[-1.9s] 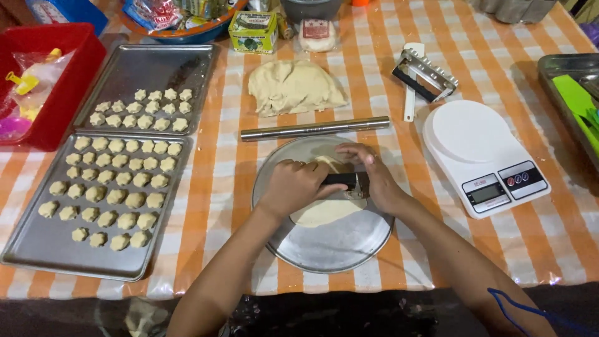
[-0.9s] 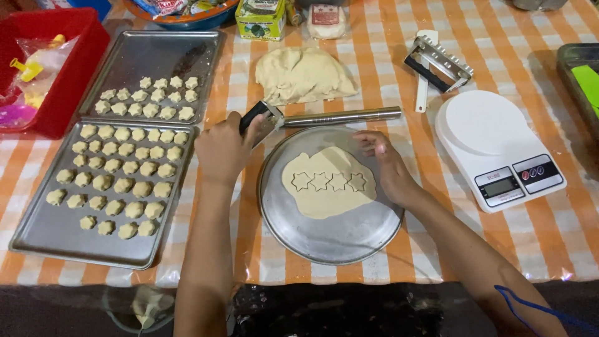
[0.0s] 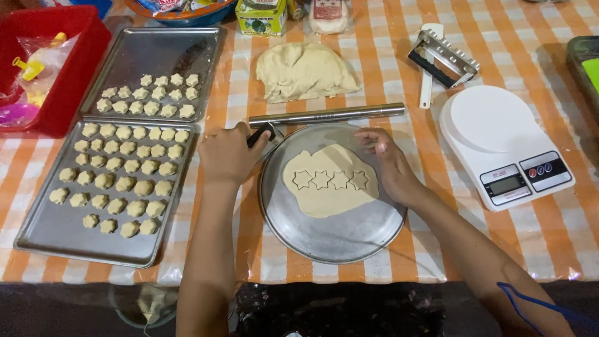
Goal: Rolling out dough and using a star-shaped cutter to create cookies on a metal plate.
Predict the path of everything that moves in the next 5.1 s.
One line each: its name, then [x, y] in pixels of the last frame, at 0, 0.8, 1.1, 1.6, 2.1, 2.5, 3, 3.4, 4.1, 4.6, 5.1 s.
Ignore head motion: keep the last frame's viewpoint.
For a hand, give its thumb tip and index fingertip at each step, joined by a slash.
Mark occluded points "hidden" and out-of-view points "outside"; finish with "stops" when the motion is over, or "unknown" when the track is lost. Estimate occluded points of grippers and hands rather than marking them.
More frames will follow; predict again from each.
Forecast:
metal star cookie cutter with black handle: [262, 139] [348, 162] [345, 163] [343, 169] [343, 170] [343, 171] [344, 173] [344, 173] [345, 175] [348, 176] [350, 177]
left hand: [267, 133]/[241, 143] [369, 163]/[343, 171] [362, 165]/[343, 172] [358, 172]/[341, 173] [357, 173]/[340, 173] [358, 173]/[338, 174] [361, 174]/[333, 178] [359, 174]/[329, 181] [361, 177]/[330, 183] [360, 181]/[328, 177] [362, 180]/[334, 177]
right hand: [387, 141]/[357, 135] [372, 158]/[368, 146] [365, 164]/[367, 149] [365, 170]/[366, 156] [365, 171]/[365, 158] [365, 173]/[365, 160] [365, 174]/[366, 162] [365, 175]/[367, 165] [365, 178]/[369, 166] stops

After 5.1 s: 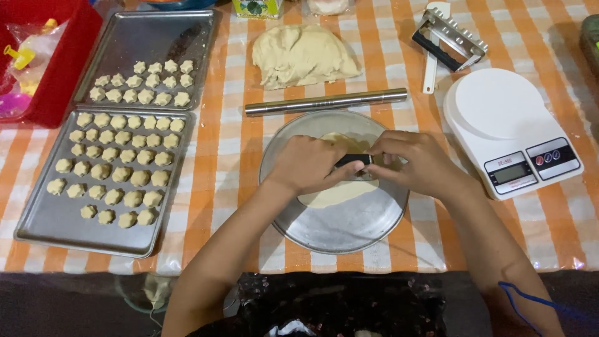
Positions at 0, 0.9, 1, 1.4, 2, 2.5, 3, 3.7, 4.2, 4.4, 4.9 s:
rolled sheet of dough: [338, 191] [338, 191] [338, 191] [338, 191] [338, 195] [339, 194] [340, 193] [343, 192] [352, 189] stops
left hand: [360, 169]/[332, 166] [363, 168]/[340, 121] [363, 165]/[338, 125] [367, 163]/[338, 136] [365, 160]/[337, 142] [363, 160]/[334, 143] [365, 163]/[335, 144] [367, 165]/[337, 148] [370, 166]/[339, 143] [367, 167]/[335, 149] [365, 165]/[335, 150]
right hand: [368, 168]/[370, 158] [310, 103]/[311, 97] [314, 102]/[316, 97] [342, 85]/[322, 98] [346, 134]/[327, 135] [344, 140]/[338, 144] [348, 141]/[324, 131] [347, 137]/[330, 131] [347, 127]/[338, 121] [334, 113]/[329, 107] [380, 155]/[372, 139]

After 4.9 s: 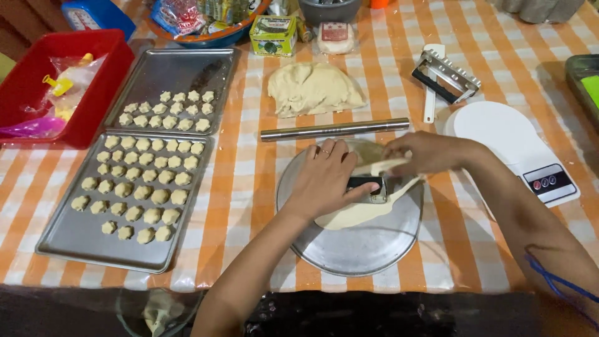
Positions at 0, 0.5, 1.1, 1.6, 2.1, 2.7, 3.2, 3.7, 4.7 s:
metal star cookie cutter with black handle: [361, 188] [361, 189] [362, 189] [362, 188] [363, 188] [362, 189] [326, 189] [332, 189] [336, 191]
rolled sheet of dough: [367, 209] [369, 211] [370, 209] [366, 211] [352, 217] [314, 230] [308, 236] [309, 249] [308, 209]
left hand: [376, 186]/[347, 173] [375, 186]/[350, 164] [375, 186]/[350, 165] [376, 185]/[351, 163] [377, 185]/[353, 163] [360, 166]/[358, 167] [309, 155]/[316, 140] [358, 225]/[298, 205] [316, 222]/[295, 208]
right hand: [389, 178]/[380, 164] [413, 211]/[385, 173] [409, 226]/[401, 215] [381, 249]/[377, 237] [350, 241]/[363, 211] [313, 260]/[304, 235] [324, 161]/[332, 167] [326, 155]/[329, 156] [323, 159]/[330, 160]

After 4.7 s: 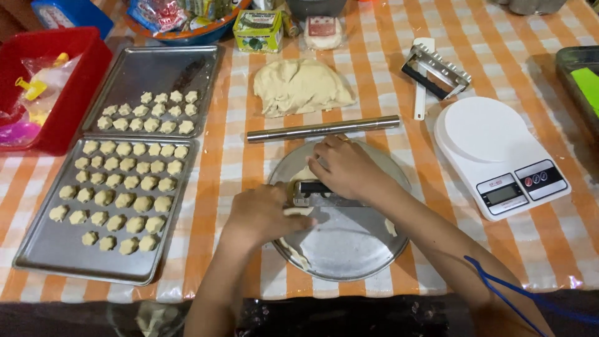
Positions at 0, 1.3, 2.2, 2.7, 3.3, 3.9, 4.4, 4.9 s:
metal star cookie cutter with black handle: [325, 193] [330, 192] [350, 189] [352, 190] [352, 190] [352, 191] [348, 190] [333, 191]
rolled sheet of dough: [296, 215] [312, 157] [392, 161] [503, 97] [535, 71] [504, 115] [500, 127] [500, 127]
left hand: [304, 227]/[284, 212] [314, 165]/[311, 142] [341, 182]/[321, 180] [339, 180]/[320, 181] [340, 180]/[321, 183] [339, 181]/[321, 182] [344, 188]/[323, 184] [316, 168]/[307, 165]
right hand: [310, 161]/[318, 161] [311, 170]/[305, 133] [402, 137]/[393, 129] [499, 86]/[511, 62] outside/[570, 41] [507, 114]/[512, 103] [497, 100]/[503, 90] [333, 198]/[331, 180]

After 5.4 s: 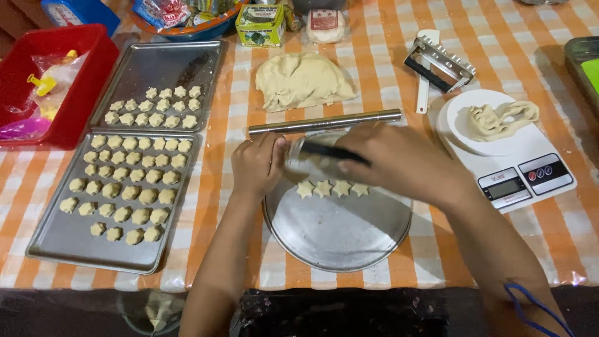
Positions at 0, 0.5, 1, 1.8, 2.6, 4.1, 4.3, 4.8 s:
metal star cookie cutter with black handle: [332, 155] [409, 139] [421, 145] stops
left hand: [283, 138]/[283, 148] [294, 146]/[291, 152] [291, 158]/[290, 157] [289, 159]/[290, 154] [290, 160]/[291, 155] [289, 167]/[294, 158] stops
right hand: [348, 174]/[346, 167] [418, 140]/[422, 135] [444, 141]/[438, 121] [307, 184]/[299, 183] [304, 190]/[300, 190] [318, 185]/[310, 195] [323, 185]/[308, 193] [325, 185]/[321, 195]

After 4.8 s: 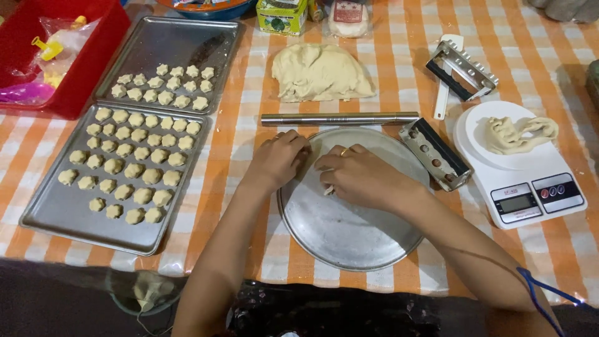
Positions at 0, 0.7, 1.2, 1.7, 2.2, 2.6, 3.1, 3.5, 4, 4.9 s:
star-shaped dough cookie: [328, 190] [329, 191] [331, 172] [335, 140] [301, 111] [154, 33] [146, 66] [154, 71] [153, 69] [150, 63]
left hand: [296, 160]/[305, 149] [299, 158]/[308, 147] [300, 154]/[312, 142] [330, 148]/[328, 133] [303, 114]/[300, 102] [158, 30]/[152, 24] [141, 62]/[138, 64] [145, 66]/[148, 67] [182, 24]/[171, 9] [323, 166]/[336, 150]
right hand: [338, 181]/[332, 190] [336, 184]/[326, 194] [333, 174]/[322, 172] [338, 143]/[333, 126] [344, 164]/[339, 153] [389, 193]/[384, 181] [391, 204]/[386, 199] [392, 173]/[386, 170] [392, 200]/[387, 196] [358, 191]/[346, 181]

